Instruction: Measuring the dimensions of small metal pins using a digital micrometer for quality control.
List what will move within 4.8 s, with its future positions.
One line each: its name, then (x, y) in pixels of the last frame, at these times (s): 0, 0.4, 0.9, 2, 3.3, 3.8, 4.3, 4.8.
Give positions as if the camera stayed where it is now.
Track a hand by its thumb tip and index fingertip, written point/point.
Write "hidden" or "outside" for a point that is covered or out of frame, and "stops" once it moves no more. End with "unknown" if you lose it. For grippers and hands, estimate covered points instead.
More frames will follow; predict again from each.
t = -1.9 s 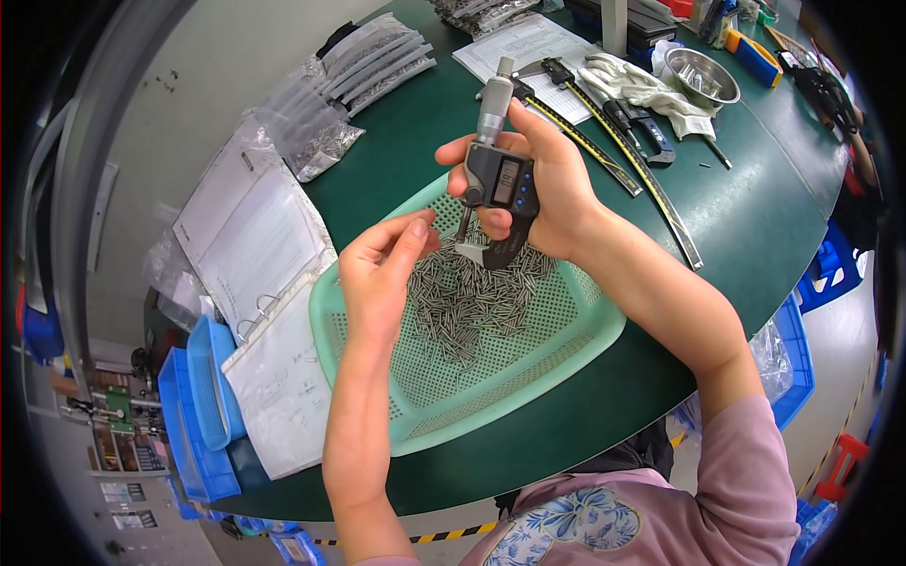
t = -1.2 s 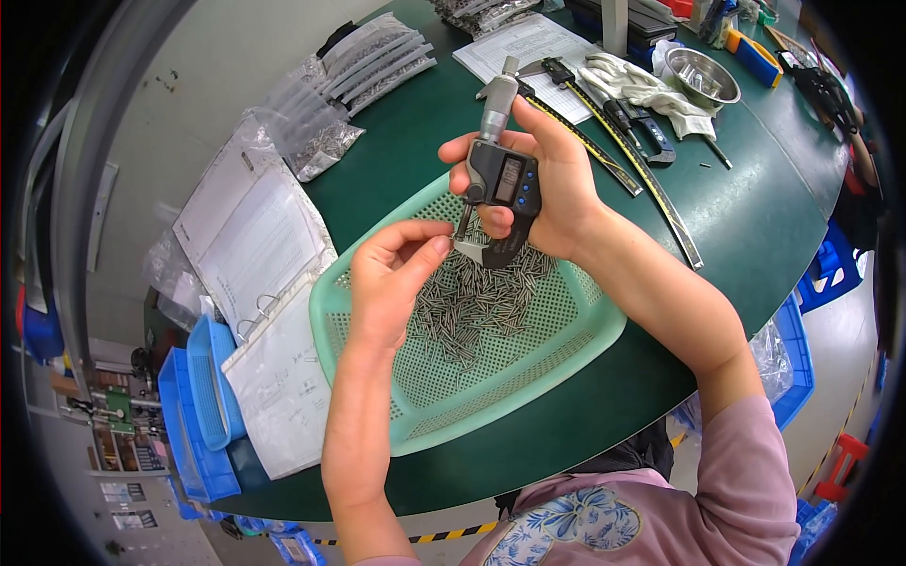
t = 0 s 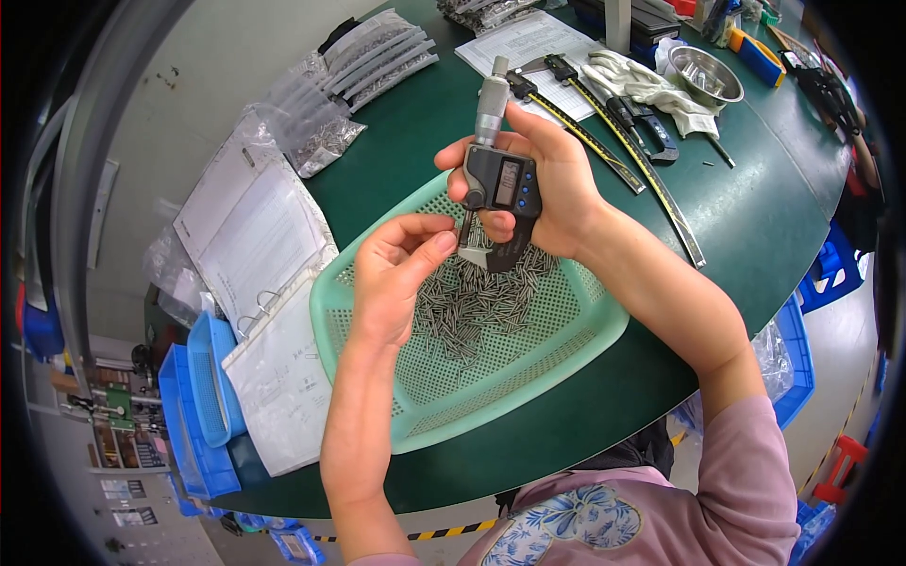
left hand: (450, 237)/(448, 224) (452, 237)/(450, 223) (451, 238)/(456, 237) (441, 231)/(447, 236) (447, 247)/(447, 242) (456, 266)/(455, 263) (459, 253)/(455, 249) (450, 239)/(456, 242)
right hand: (511, 104)/(453, 165) (498, 97)/(455, 168) (508, 99)/(448, 160) (506, 97)/(448, 160) (512, 99)/(451, 161) (493, 109)/(444, 180) (491, 106)/(451, 177) (505, 103)/(447, 169)

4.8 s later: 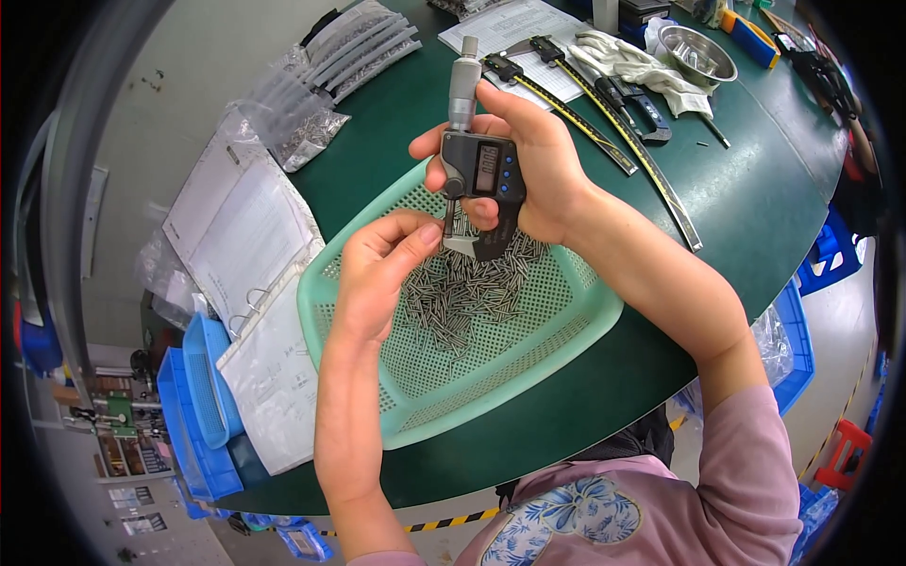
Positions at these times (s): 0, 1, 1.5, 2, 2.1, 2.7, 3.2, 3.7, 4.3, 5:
left hand: (434, 228)/(441, 231) (443, 253)/(437, 242) (497, 285)/(496, 277) (440, 224)/(440, 225) (434, 223)/(439, 227) (440, 232)/(441, 237) (444, 238)/(440, 238) (435, 229)/(439, 233) (436, 231)/(441, 234) (500, 291)/(501, 276)

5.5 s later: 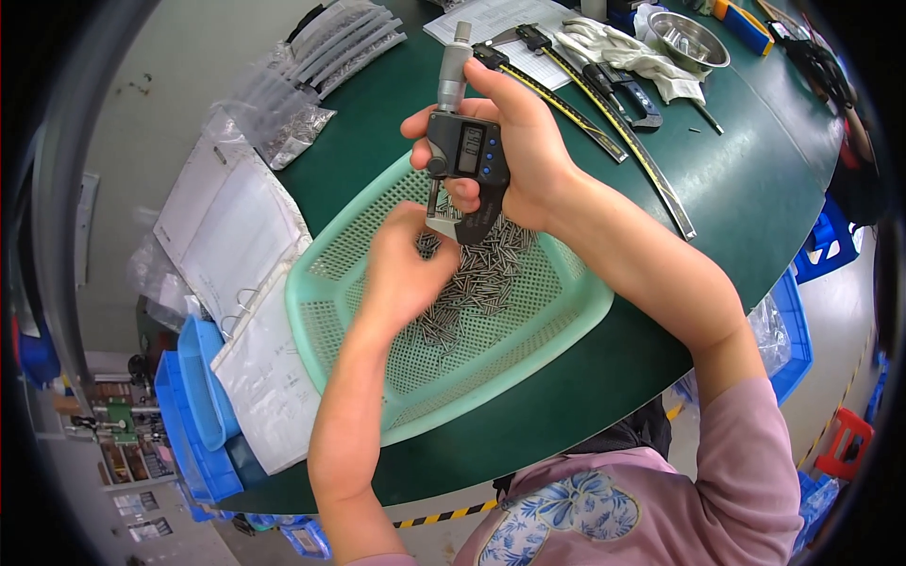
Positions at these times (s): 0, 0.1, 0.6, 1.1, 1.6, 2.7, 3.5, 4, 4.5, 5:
left hand: (450, 243)/(446, 241) (419, 225)/(423, 226) (422, 224)/(425, 227) stops
right hand: (472, 64)/(416, 135) (470, 68)/(415, 140) (467, 78)/(413, 144) (453, 73)/(414, 148) (448, 78)/(413, 149) (463, 70)/(411, 146) (462, 76)/(411, 149) (450, 74)/(415, 152) (465, 74)/(407, 148) (449, 74)/(412, 148)

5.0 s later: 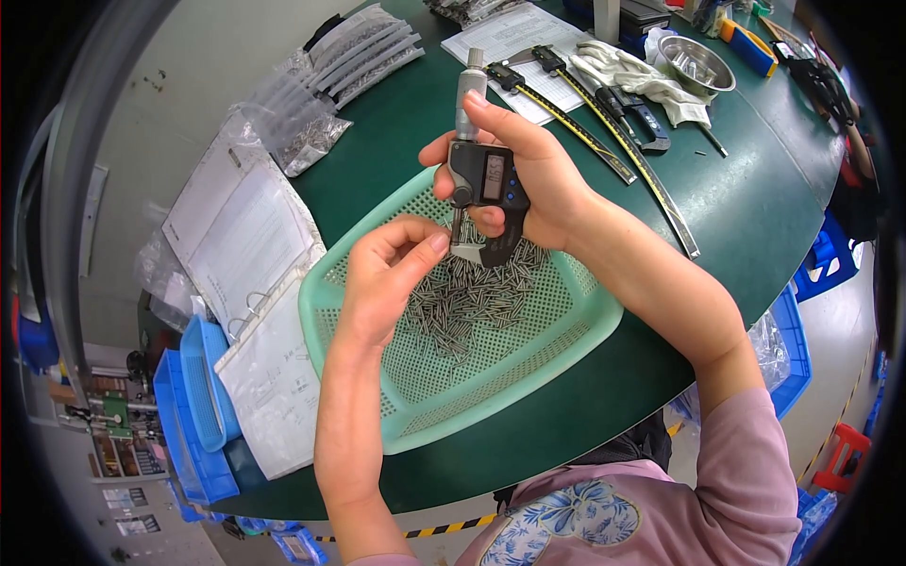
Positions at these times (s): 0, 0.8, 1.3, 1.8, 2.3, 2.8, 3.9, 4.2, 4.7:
left hand: (442, 239)/(446, 242) (480, 292)/(481, 281) (469, 273)/(462, 268) (437, 226)/(446, 229) (437, 236)/(438, 238) (435, 228)/(438, 230) (437, 230)/(439, 236) stops
right hand: (475, 93)/(435, 162) (494, 90)/(434, 153) (492, 89)/(433, 152) (501, 88)/(438, 146) (500, 87)/(438, 147) (486, 83)/(442, 152) (489, 84)/(440, 152) (481, 85)/(432, 157) (495, 83)/(435, 151)

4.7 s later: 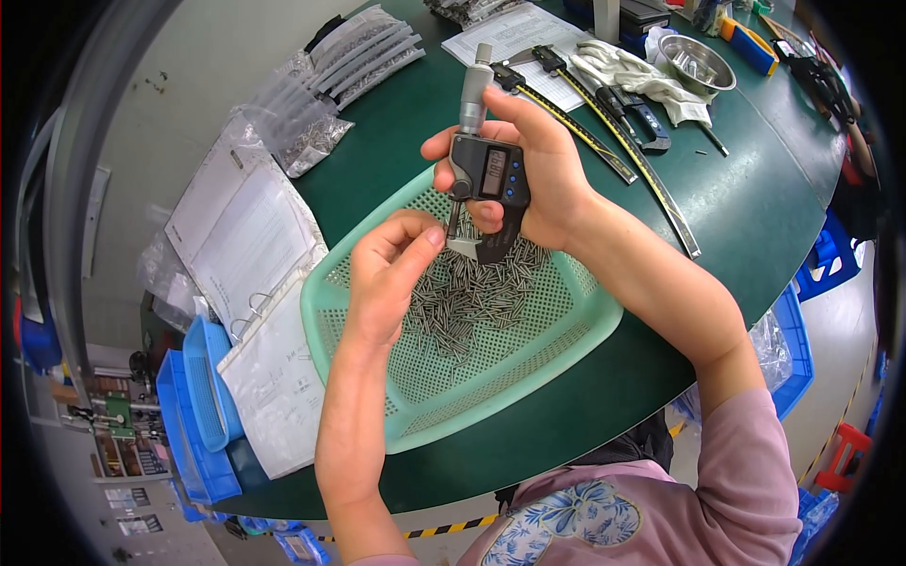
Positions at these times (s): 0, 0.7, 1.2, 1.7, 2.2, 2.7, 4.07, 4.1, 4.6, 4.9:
small metal pin: (449, 235) (428, 225) (447, 230) (450, 234) (447, 238) (451, 237) hidden hidden hidden hidden
left hand: (436, 233)/(441, 240) (423, 230)/(427, 230) (430, 227)/(443, 226) (441, 234)/(447, 231) (436, 233)/(444, 236) (437, 233)/(446, 237) (453, 263)/(449, 261) (445, 252)/(443, 252) (436, 229)/(447, 229) (440, 229)/(448, 234)

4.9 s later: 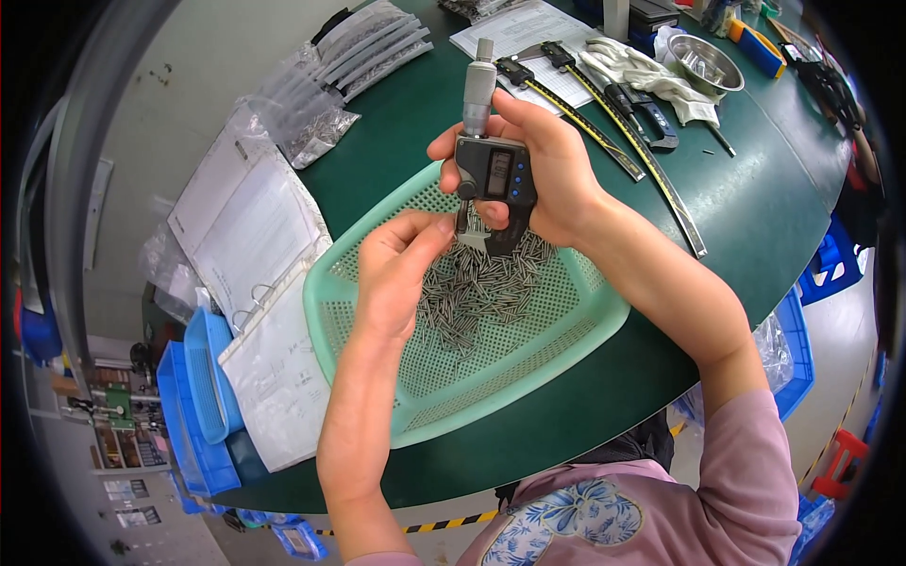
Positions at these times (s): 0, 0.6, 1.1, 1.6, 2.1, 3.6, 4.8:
small metal pin: (457, 228) (459, 232) (460, 232) (434, 216) (458, 229) (452, 222) hidden
left hand: (447, 221)/(456, 226) (450, 228)/(454, 229) (451, 227)/(454, 231) (430, 214)/(433, 218) (441, 219)/(452, 232) (440, 216)/(448, 225) (467, 292)/(471, 279)
right hand: (500, 90)/(443, 154) (478, 91)/(448, 161) (494, 81)/(448, 155) (499, 89)/(444, 150) (496, 92)/(439, 159) (509, 76)/(445, 141) (506, 82)/(450, 142)

